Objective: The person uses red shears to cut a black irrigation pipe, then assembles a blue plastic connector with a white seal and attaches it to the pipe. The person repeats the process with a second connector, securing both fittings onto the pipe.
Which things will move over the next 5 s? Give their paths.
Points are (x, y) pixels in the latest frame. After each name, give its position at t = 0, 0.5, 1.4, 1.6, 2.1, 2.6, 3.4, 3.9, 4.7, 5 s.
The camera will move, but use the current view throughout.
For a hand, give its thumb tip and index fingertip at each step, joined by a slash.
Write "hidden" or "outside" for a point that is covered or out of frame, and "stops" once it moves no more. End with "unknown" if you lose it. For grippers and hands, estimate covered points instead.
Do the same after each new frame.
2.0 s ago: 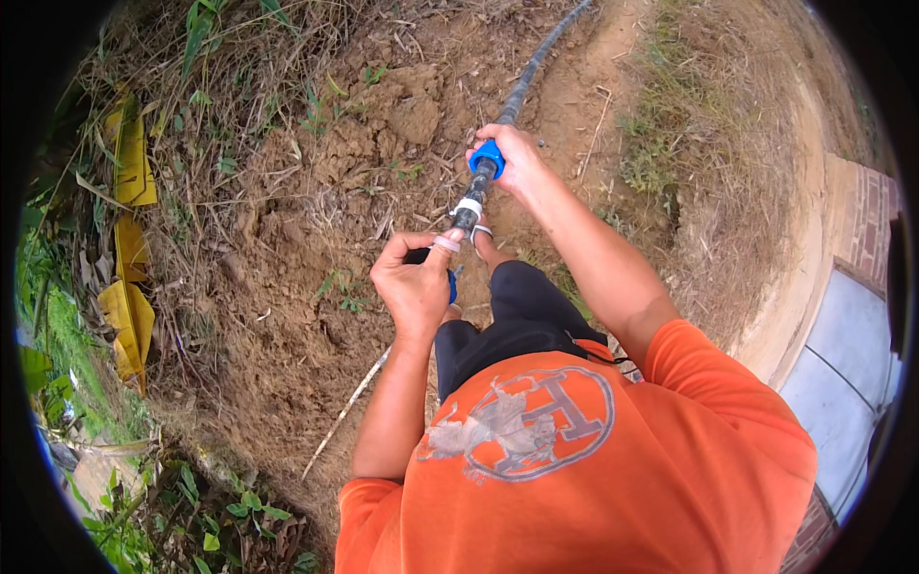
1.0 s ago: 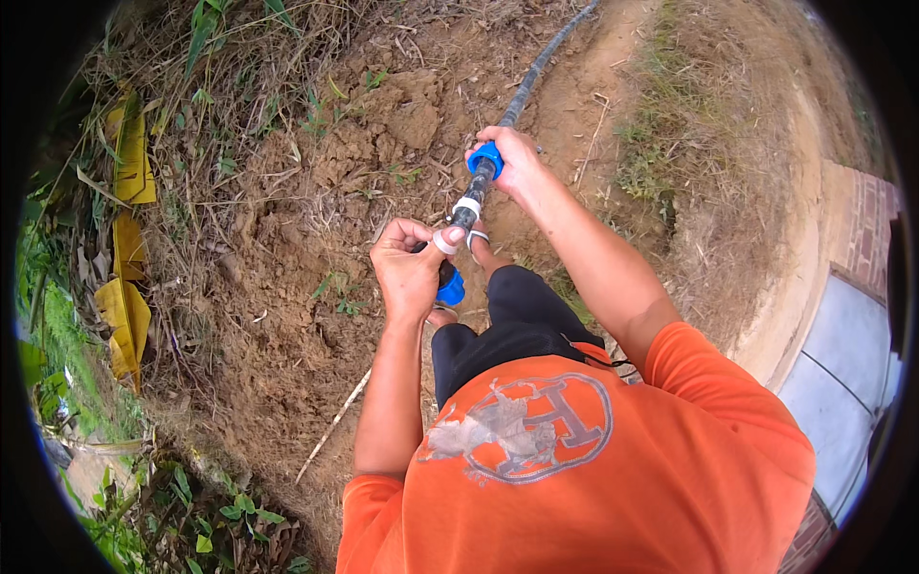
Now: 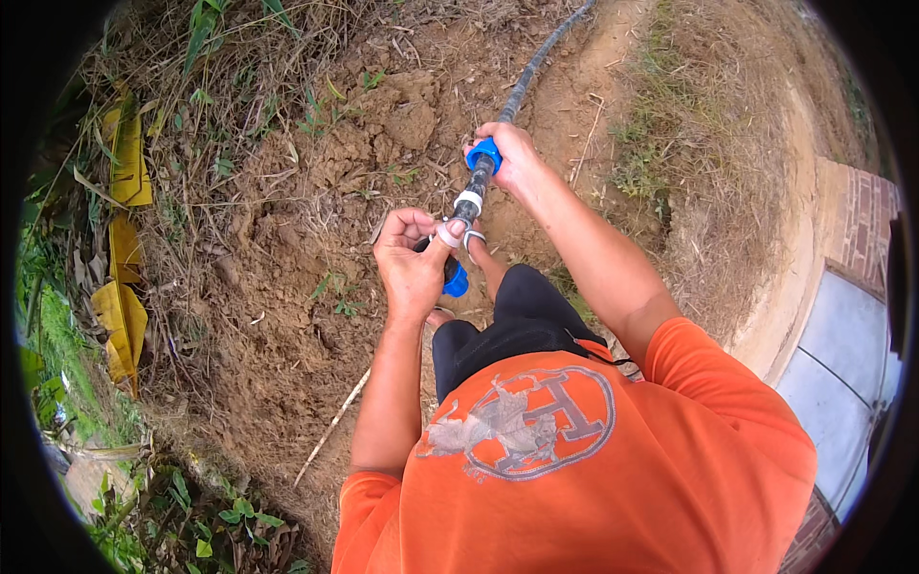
black irrigation pipe with blue nut: (508, 112) (506, 110) (505, 101) (505, 94) (505, 93) (507, 92) (507, 95) (507, 96) (503, 90) (503, 90)
black connector body with blue cap: (449, 271) (443, 269) (421, 246) (417, 242) (418, 241) (425, 243) (427, 239) (426, 236) (419, 235) (417, 234)
translucent white seal ring: (448, 235) (448, 228) (446, 208) (440, 202) (438, 202) (440, 199) (441, 201) (445, 202) (436, 196) (435, 197)
left hand: (456, 223)/(436, 227) (449, 225)/(435, 228) (443, 220)/(433, 215) (441, 212)/(430, 206) (437, 211)/(428, 206) (440, 219)/(429, 207) (453, 216)/(426, 197) (455, 216)/(430, 191) (443, 208)/(421, 191) (436, 205)/(421, 189)
right hand: (478, 129)/(480, 134) (475, 129)/(478, 133) (472, 120)/(474, 125) (470, 113)/(472, 118) (469, 113)/(470, 117) (471, 117)/(470, 117) (473, 114)/(474, 118) (472, 114)/(476, 120) (468, 108)/(470, 115) (468, 112)/(469, 114)

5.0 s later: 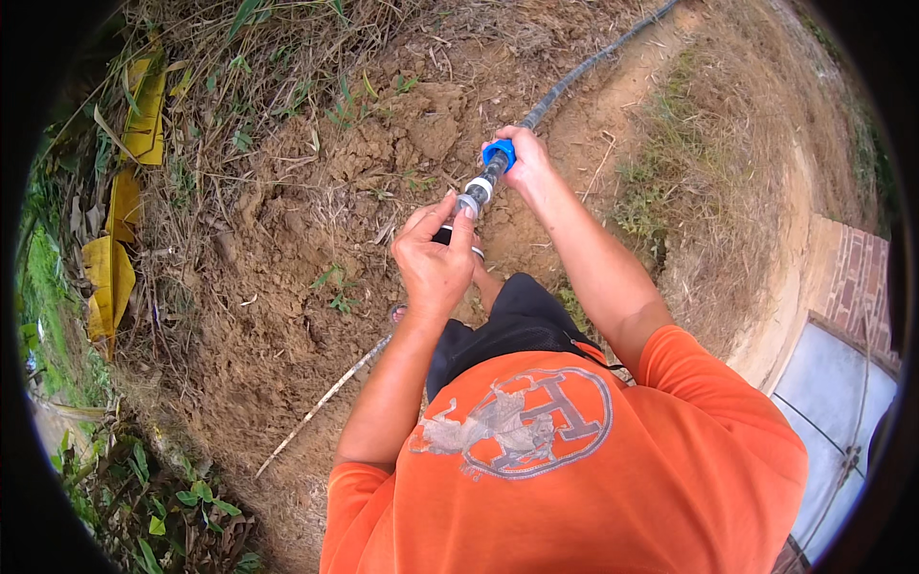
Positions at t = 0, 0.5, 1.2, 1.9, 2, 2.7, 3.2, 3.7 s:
black irrigation pipe with blue nut: (533, 116) (530, 112) (532, 117) (530, 111) (532, 111) (548, 98) (554, 80) (569, 69)
black connector body with blue cap: (444, 237) (451, 240) (468, 236) (460, 241) (477, 246) (483, 240) (458, 256) (484, 255)
translucent white seal ring: (467, 205) (472, 202) (490, 203) (475, 203) (473, 202) (472, 193) (442, 174) (459, 166)
left hand: (467, 212)/(454, 196) (475, 213)/(461, 191) (487, 207)/(477, 186) (475, 211)/(460, 186) (475, 213)/(461, 185) (477, 208)/(458, 172) (430, 187)/(425, 146) (466, 187)/(444, 131)
right hand: (496, 132)/(497, 133) (499, 125)/(500, 131) (500, 132)/(500, 134) (497, 123)/(498, 126) (499, 120)/(500, 124) (510, 106)/(509, 111) (499, 79)/(499, 82) (511, 63)/(512, 65)

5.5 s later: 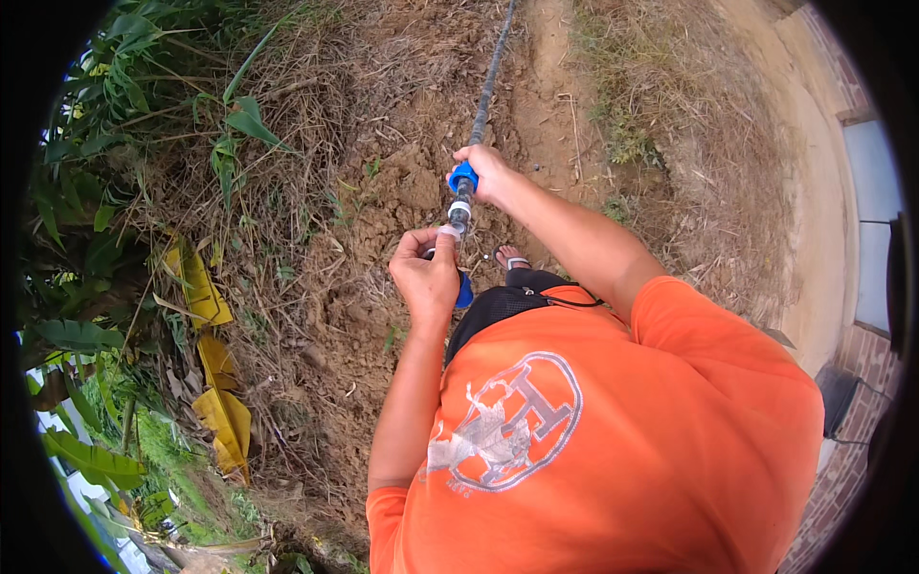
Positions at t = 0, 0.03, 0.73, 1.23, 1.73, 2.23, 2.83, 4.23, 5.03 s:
black irrigation pipe with blue nut: (477, 132) (477, 132) (475, 126) (472, 127) (471, 129) (474, 132) (478, 144) (473, 157) (465, 148)
black connector body with blue cap: (459, 284) (459, 284) (434, 246) (430, 244) (424, 246) (436, 243) (448, 240) (451, 232) (443, 229)
translucent white seal ring: (449, 232) (449, 231) (456, 224) (448, 221) (444, 224) (455, 223) (465, 222) (468, 216) (455, 202)
left hand: (447, 230)/(444, 236) (448, 230)/(445, 237) (450, 226)/(442, 232) (444, 222)/(437, 225) (439, 226)/(430, 231) (448, 224)/(442, 225) (459, 222)/(454, 225) (463, 215)/(456, 219) (451, 207)/(447, 211)
right hand: (454, 151)/(458, 154) (453, 151)/(457, 154) (453, 146)/(455, 152) (449, 147)/(450, 153) (449, 149)/(449, 154) (452, 151)/(453, 158) (465, 160)/(463, 176) (469, 184)/(460, 201) (462, 169)/(452, 188)

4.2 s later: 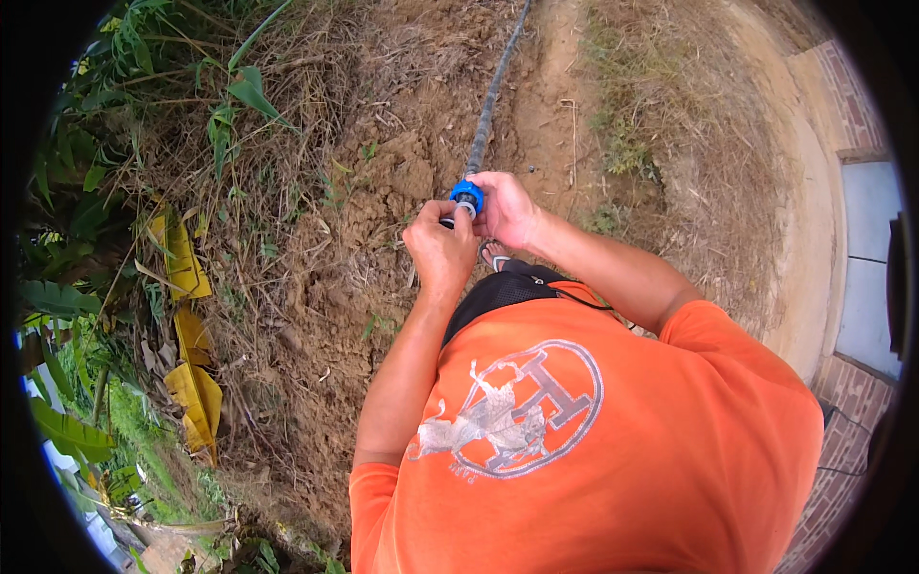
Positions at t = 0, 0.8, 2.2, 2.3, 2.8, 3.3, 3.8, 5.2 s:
black irrigation pipe with blue nut: (477, 151) (469, 142) (469, 138) (472, 138) (469, 139) (471, 140) (467, 140) (461, 126)
black connector body with blue cap: (447, 224) (440, 220) (444, 224) (445, 224) (441, 222) (438, 231) (444, 225) (429, 212)
translucent white seal ring: (465, 210) (455, 194) (451, 191) (454, 192) (450, 193) (447, 198) (448, 194) (440, 178)
left hand: (461, 208)/(453, 211) (450, 198)/(445, 202) (462, 203)/(447, 194) (467, 204)/(448, 195) (466, 200)/(443, 200) (457, 207)/(445, 203) (463, 200)/(451, 202) (447, 184)/(428, 171)
right hand: (469, 177)/(458, 194) (465, 162)/(452, 180) (461, 157)/(448, 175) (463, 156)/(450, 170) (461, 160)/(452, 174) (464, 160)/(453, 176) (458, 159)/(449, 175) (452, 146)/(433, 166)

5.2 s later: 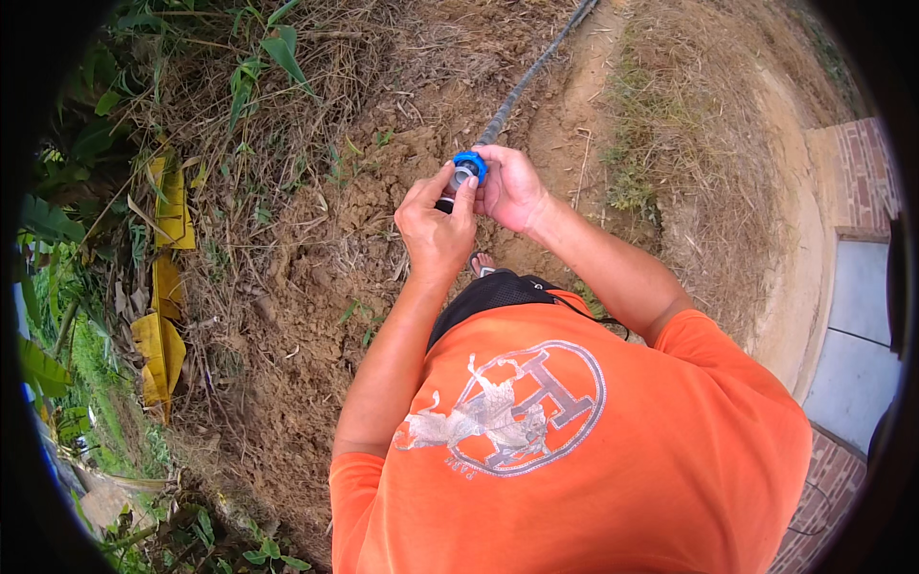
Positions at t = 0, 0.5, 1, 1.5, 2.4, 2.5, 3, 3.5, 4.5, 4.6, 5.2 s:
black irrigation pipe with blue nut: (491, 131) (481, 131) (485, 128) (483, 128) (486, 142) (484, 142) (465, 150) (379, 161) (388, 202) (383, 209) (383, 209)
black connector body with blue cap: (444, 207) (428, 205) (433, 203) (432, 202) (440, 263) (440, 263) (416, 274) (396, 330) (425, 346) (420, 345) (357, 349)
translucent white seal ring: (462, 177) (448, 177) (454, 176) (454, 181) (433, 203) (436, 203) (408, 222) (374, 301) (406, 323) (399, 322) (356, 323)
left hand: (468, 183)/(451, 166) (449, 183)/(437, 165) (453, 182)/(441, 165) (449, 184)/(439, 169) (432, 201)/(432, 200) (435, 200)/(435, 201) (405, 222)/(403, 223) (372, 300)/(369, 301) (405, 321)/(404, 323) (399, 322)/(400, 323) (352, 326)/(351, 329)
right hand: (478, 148)/(455, 163) (467, 145)/(448, 160) (468, 148)/(452, 161) (458, 144)/(446, 151) (447, 174)/(451, 181) (444, 170)/(451, 180) (433, 175)/(430, 181) (346, 190)/(347, 188) (382, 228)/(385, 214) (377, 238)/(377, 230) (362, 319)/(364, 320)

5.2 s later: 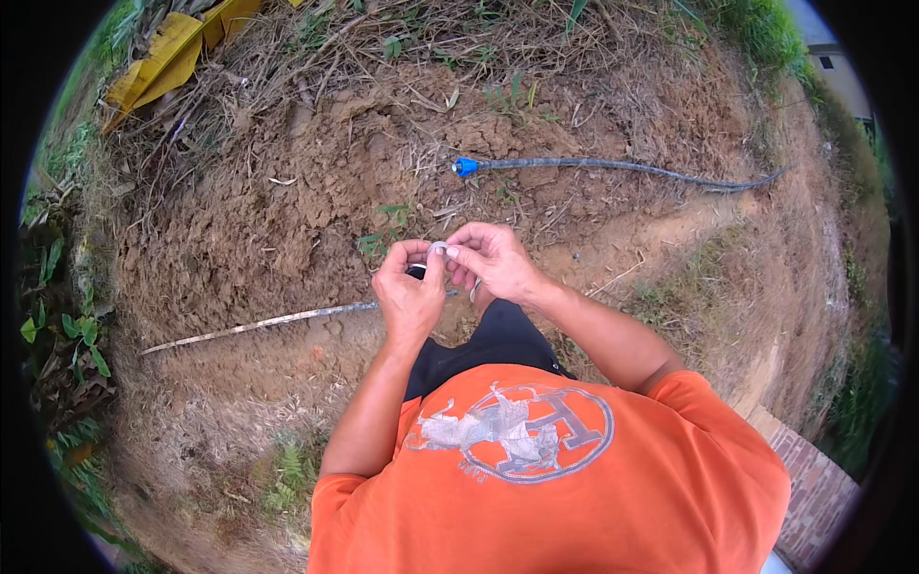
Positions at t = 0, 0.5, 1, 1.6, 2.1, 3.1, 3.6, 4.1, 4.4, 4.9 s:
black connector body with blue cap: (418, 274) (422, 310) (426, 313) (424, 315) (429, 318) (423, 333) (432, 359) (443, 369) (440, 374) (438, 377)
translucent white seal ring: (439, 250) (434, 249) (437, 254) (445, 253) (452, 261) (446, 283) (442, 322) (459, 324) (483, 319) (482, 332)
thin white plastic washer: hidden hidden hidden (423, 286) (428, 289) (427, 302) (440, 316) (453, 333) (479, 337) (481, 337)
left hand: (438, 250)/(430, 250) (433, 268)/(435, 259) (440, 273)/(441, 261) (401, 251)/(420, 244) (410, 253)/(425, 245) (400, 257)/(423, 254) (415, 275)/(437, 279) (438, 355)/(453, 295) (450, 386)/(445, 334) (455, 373)/(440, 357)
right hand: (450, 252)/(445, 252) (440, 249)/(429, 239) (440, 264)/(434, 244) (450, 263)/(440, 241) (459, 269)/(448, 249) (449, 288)/(434, 275) (444, 339)/(428, 322) (463, 342)/(443, 320) (495, 338)/(461, 326) (485, 313)/(458, 319)

